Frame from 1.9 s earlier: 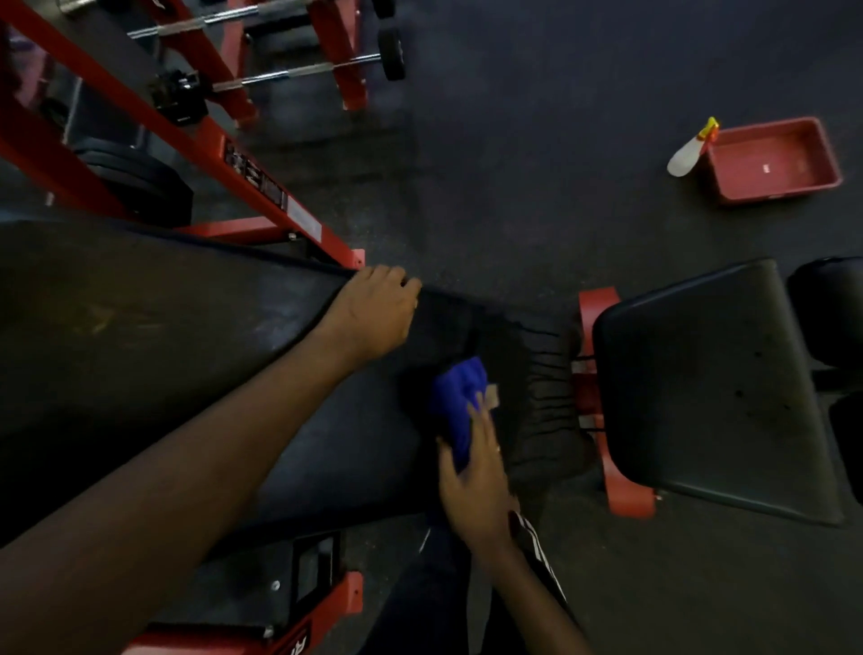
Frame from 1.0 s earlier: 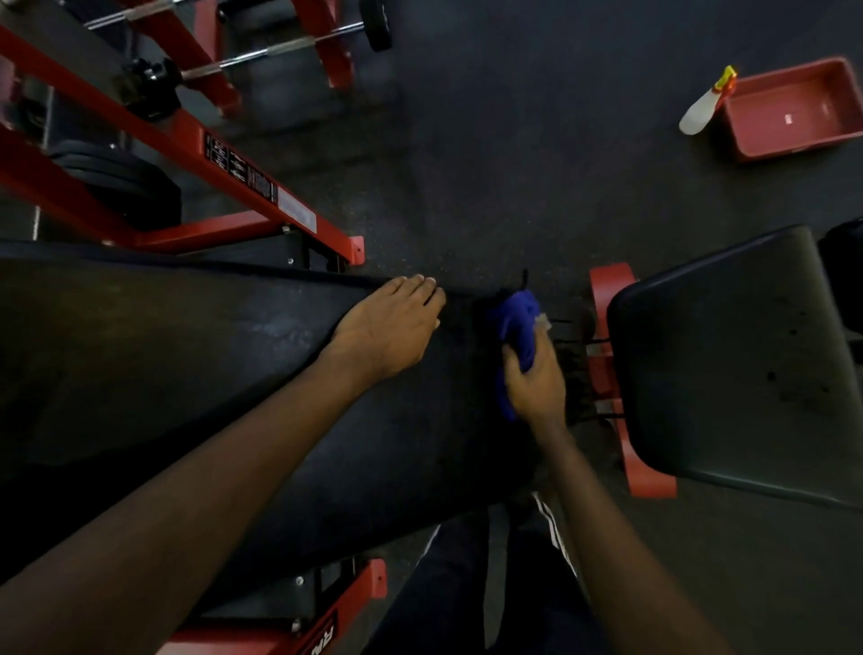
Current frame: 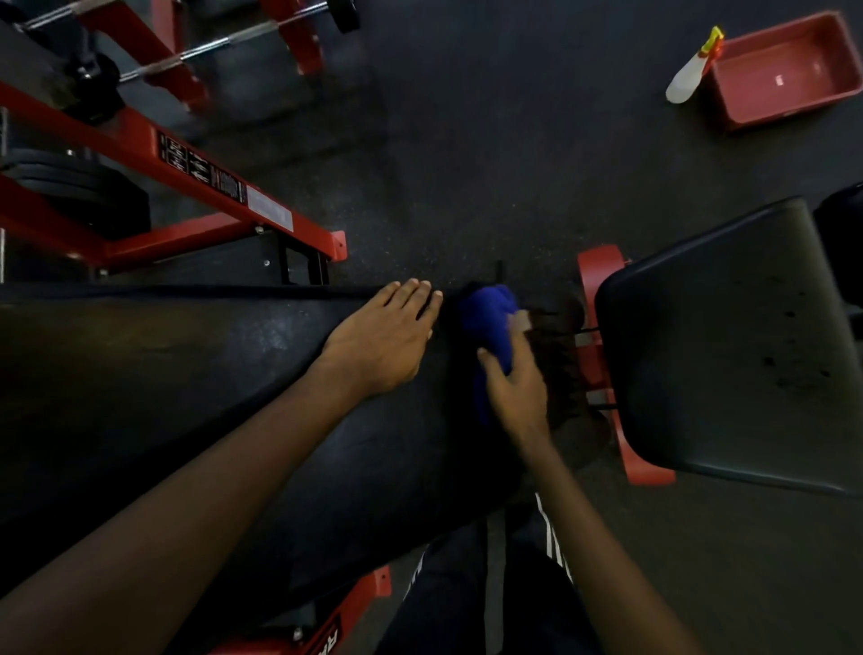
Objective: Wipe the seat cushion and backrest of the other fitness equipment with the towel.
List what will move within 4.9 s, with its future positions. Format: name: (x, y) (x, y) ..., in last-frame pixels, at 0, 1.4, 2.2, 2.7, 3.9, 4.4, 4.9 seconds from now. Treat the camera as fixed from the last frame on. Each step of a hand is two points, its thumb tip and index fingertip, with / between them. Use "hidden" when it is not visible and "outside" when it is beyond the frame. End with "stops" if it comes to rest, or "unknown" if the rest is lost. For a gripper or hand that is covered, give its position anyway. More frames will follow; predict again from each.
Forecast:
blue towel: (491, 335) (545, 360) (542, 426) (571, 303) (587, 423) (511, 435) (537, 345)
left hand: (429, 324)/(436, 284) (449, 328)/(453, 283) (477, 326)/(476, 289) (480, 324)/(483, 285) (497, 317)/(499, 282) (491, 323)/(495, 285) (428, 364)/(434, 318)
right hand: (480, 355)/(505, 318) (536, 380)/(563, 357) (532, 439)/(558, 411) (566, 307)/(578, 307) (585, 418)/(590, 410) (493, 473)/(516, 428) (515, 362)/(540, 350)

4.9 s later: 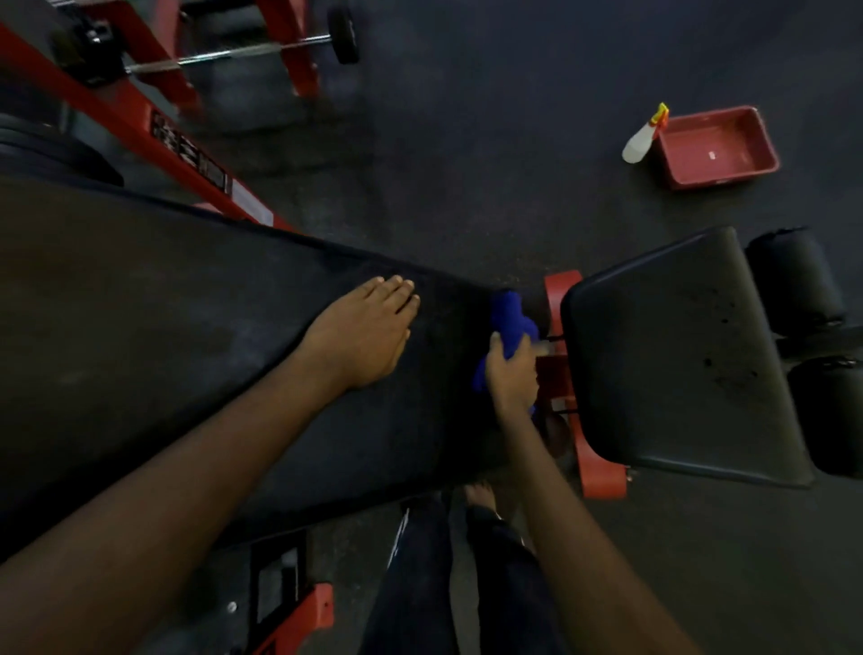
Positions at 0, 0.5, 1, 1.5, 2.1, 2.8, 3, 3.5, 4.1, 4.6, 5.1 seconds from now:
blue towel: (508, 331) (462, 315) (398, 259) (230, 212) outside outside outside (63, 197) (139, 252) (188, 397) (251, 303)
left hand: (410, 324)/(418, 285) (263, 283)/(270, 229) (115, 266)/(114, 191) (14, 253)/(22, 172) outside outside outside outside outside outside (40, 290)/outside
right hand: (488, 344)/(510, 339) (448, 325)/(468, 317) (366, 272)/(392, 256) (205, 232)/(257, 202) outside outside outside (33, 223)/(88, 178) (96, 274)/(174, 208) (170, 435)/(211, 347) (220, 345)/(277, 302)

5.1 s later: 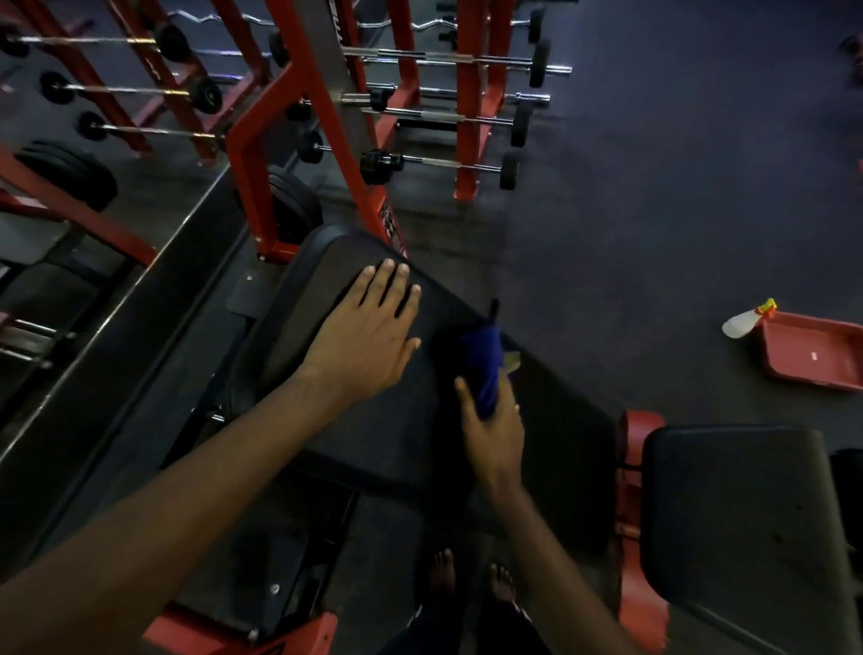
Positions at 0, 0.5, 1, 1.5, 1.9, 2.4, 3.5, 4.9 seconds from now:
blue towel: (479, 365) (472, 396) (482, 405) (560, 332) (475, 384) (497, 353) (522, 346) (514, 388)
left hand: (416, 330)/(412, 276) (427, 325)/(424, 273) (429, 326)/(424, 275) (428, 325)/(423, 273) (428, 324)/(423, 272) (428, 325)/(423, 275) (433, 324)/(431, 276) (489, 365)/(495, 330)
right hand: (462, 384)/(485, 368) (456, 412)/(501, 377) (463, 390)/(498, 379) (530, 360)/(588, 315) (455, 400)/(502, 343) (482, 346)/(510, 312) (510, 343)/(529, 323) (503, 403)/(523, 372)

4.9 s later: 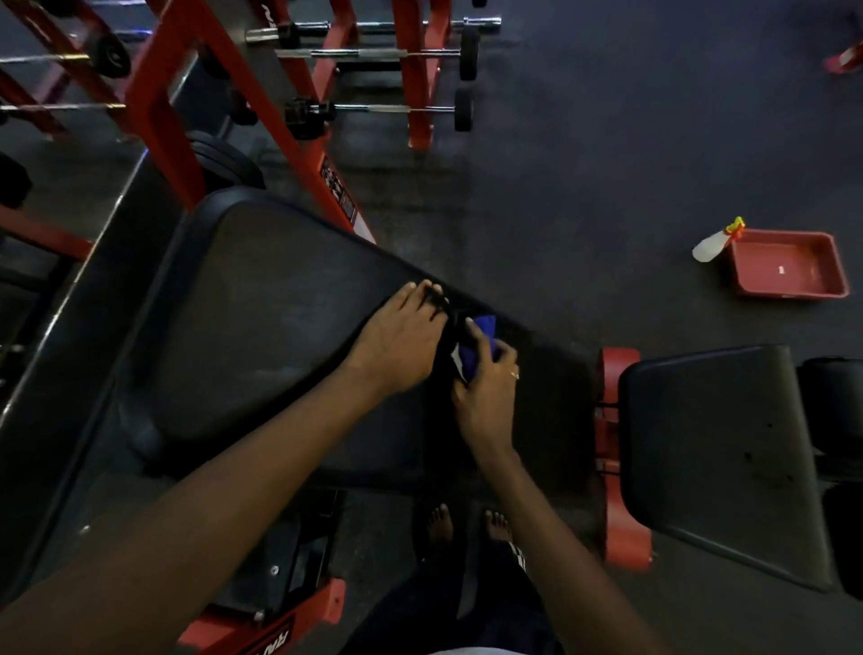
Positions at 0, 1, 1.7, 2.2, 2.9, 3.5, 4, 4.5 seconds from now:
blue towel: (475, 348) (562, 357) (558, 374) (593, 388) (562, 409) (558, 433) (592, 391) (582, 383)
left hand: (441, 330)/(446, 289) (468, 339)/(468, 290) (498, 359)/(494, 323) (502, 358)/(499, 319) (504, 357)/(505, 318) stops
right hand: (465, 365)/(483, 330) (551, 345)/(568, 339) (540, 367)/(556, 352) (583, 377)/(596, 368) (550, 404)/(567, 384) (548, 440)/(563, 413) (591, 374)/(605, 364) (573, 388)/(586, 356)

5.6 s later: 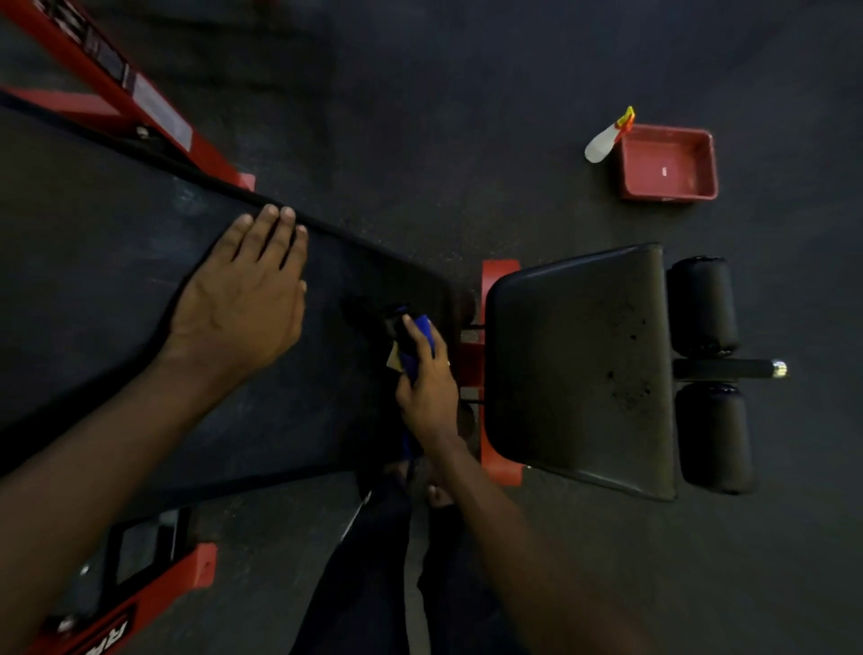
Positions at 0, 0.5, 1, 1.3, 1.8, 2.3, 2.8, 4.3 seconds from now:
blue towel: (411, 344) (442, 305) (647, 320) (631, 448) (606, 304) (565, 304) (567, 386) (651, 312)
left hand: (303, 276)/(292, 220) (372, 281)/(357, 232) (493, 339)/(485, 321) (492, 356)/(489, 350) (487, 363)/(491, 344) (477, 332)/(476, 317) (479, 347)/(475, 328) (525, 379)/(532, 344)
right hand: (409, 376)/(410, 315) (434, 321)/(439, 279) (610, 335)/(604, 284) (595, 487)/(565, 444) (554, 313)/(553, 286) (519, 312)/(513, 287) (528, 399)/(508, 375) (608, 316)/(609, 284)

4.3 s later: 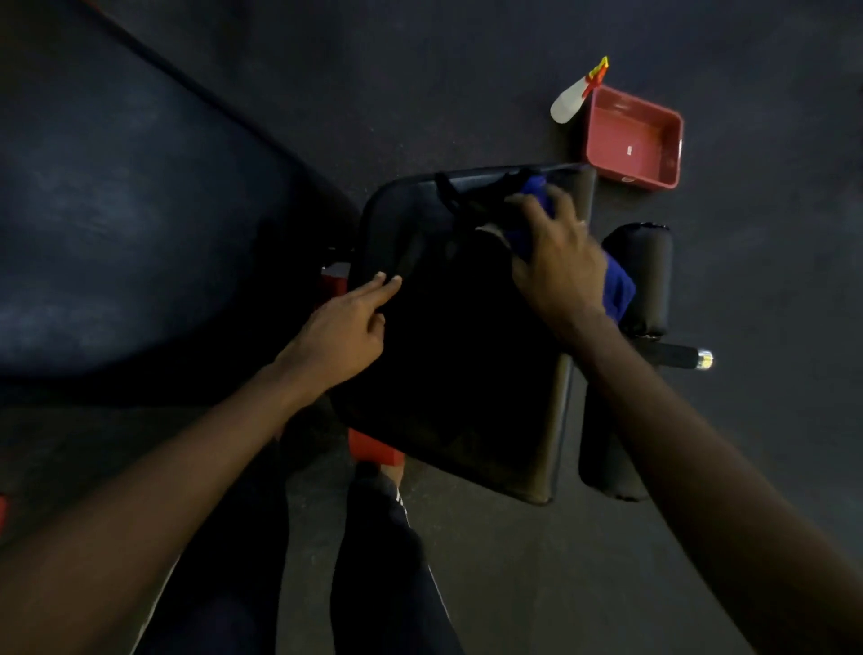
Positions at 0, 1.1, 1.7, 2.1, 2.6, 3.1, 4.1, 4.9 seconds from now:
blue towel: (560, 250) (500, 352) (436, 222) (482, 233) (198, 231) outside hidden outside
left hand: (381, 317)/(401, 272) (358, 253)/(376, 277) (371, 323)/(357, 293) (363, 311)/(357, 288) outside unknown
right hand: (506, 248)/(514, 204) (447, 367)/(424, 330) (377, 234)/(358, 196) (415, 230)/(414, 194) (159, 186)/(195, 159) unknown

